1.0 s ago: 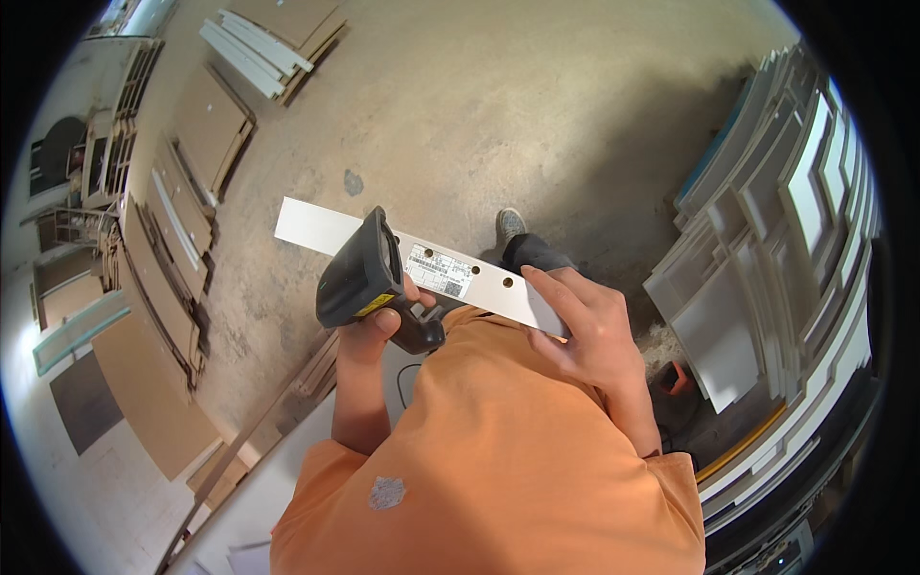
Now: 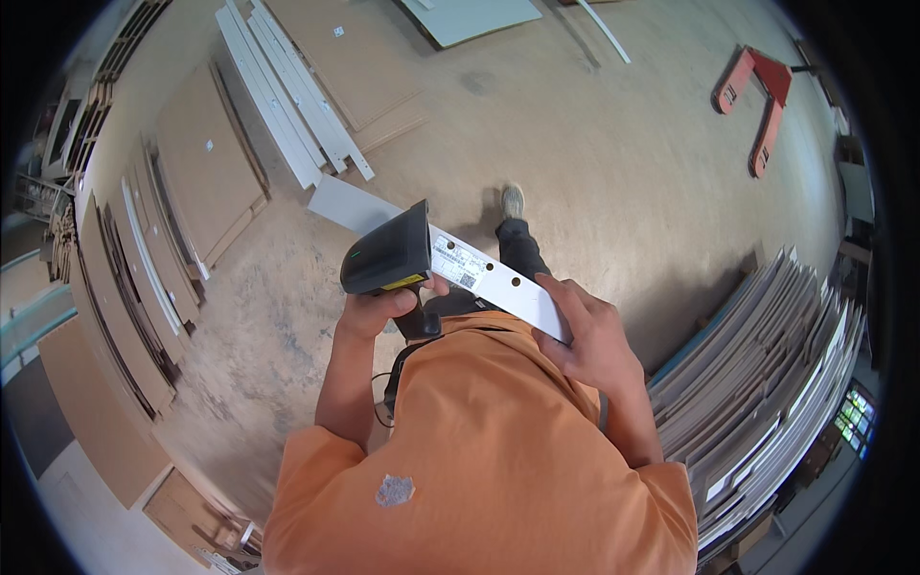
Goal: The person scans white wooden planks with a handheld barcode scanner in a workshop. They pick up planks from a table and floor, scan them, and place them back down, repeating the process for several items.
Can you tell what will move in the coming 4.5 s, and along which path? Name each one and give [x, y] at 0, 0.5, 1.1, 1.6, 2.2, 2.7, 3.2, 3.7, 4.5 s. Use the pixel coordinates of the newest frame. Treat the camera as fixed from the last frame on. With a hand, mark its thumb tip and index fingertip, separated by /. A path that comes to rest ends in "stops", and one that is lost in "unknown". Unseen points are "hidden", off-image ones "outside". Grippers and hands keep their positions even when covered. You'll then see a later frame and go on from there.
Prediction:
black handheld barcode scanner: [391, 263] [352, 88] [432, 71] [430, 63] [430, 70] [431, 67] [432, 55] [436, 89] [422, 102]
short white plank with holes and barcode label: [447, 257] outside outside outside outside outside outside outside outside
left hand: [409, 304]/[427, 281] [367, 82]/[372, 97] [451, 62]/[456, 69] [451, 53]/[456, 59] [448, 61]/[455, 68] [444, 56]/[454, 67] [443, 43]/[455, 57] [454, 76]/[464, 94] [440, 112]/[445, 114]
right hand: [544, 331]/[542, 277] [483, 89]/[489, 83] [472, 64]/[483, 61] [467, 64]/[479, 61] [468, 64]/[479, 62] [466, 63]/[477, 61] [465, 60]/[476, 60] [456, 58]/[466, 54] [529, 185]/[532, 189]

